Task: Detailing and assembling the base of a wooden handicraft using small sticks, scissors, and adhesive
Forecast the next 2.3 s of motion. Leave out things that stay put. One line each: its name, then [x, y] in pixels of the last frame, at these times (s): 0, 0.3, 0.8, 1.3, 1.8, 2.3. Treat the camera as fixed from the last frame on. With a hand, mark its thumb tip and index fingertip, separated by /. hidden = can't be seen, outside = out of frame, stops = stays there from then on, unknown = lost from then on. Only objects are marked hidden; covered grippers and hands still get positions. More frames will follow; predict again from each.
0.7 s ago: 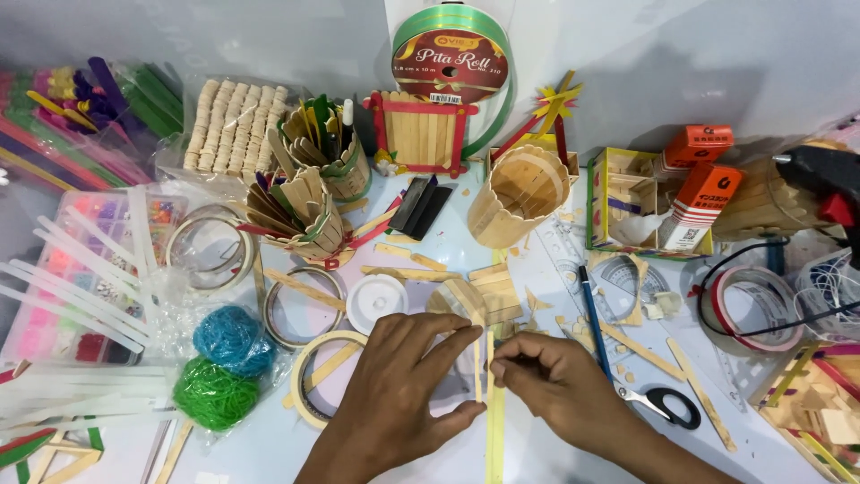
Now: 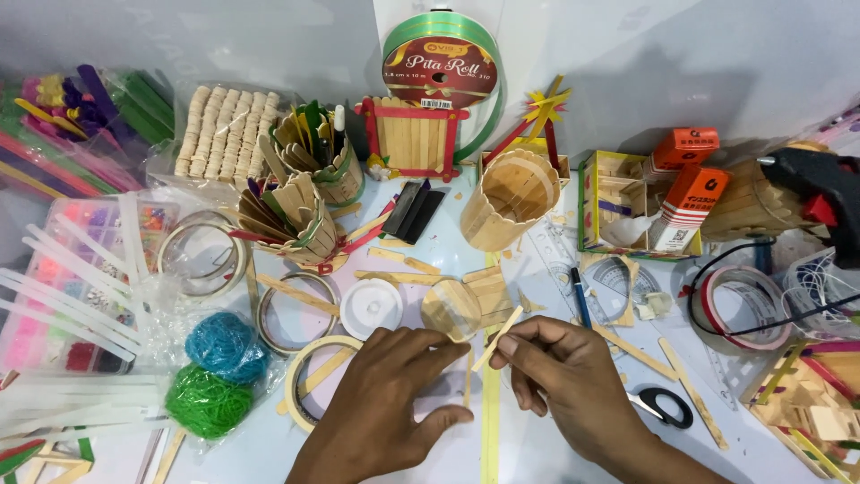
thin pale wooden stick: [497, 339] [495, 342] [491, 343] [470, 336] stops
narrow split wooden strip: [468, 376] [454, 366] [454, 366] [453, 367] [453, 367] hidden
utility knife: hidden hidden hidden [533, 371] [556, 337] [486, 380]
left hand: [474, 416]/[468, 349] [452, 398]/[457, 392] [461, 364]/[469, 367] [438, 356]/[440, 363] [436, 353]/[436, 361] [442, 358]/[440, 359]
right hand: [503, 339]/[497, 358] [499, 344]/[499, 358] [491, 352]/[487, 371] [537, 387]/[537, 365] [559, 360]/[571, 352] [492, 410]/[475, 358]

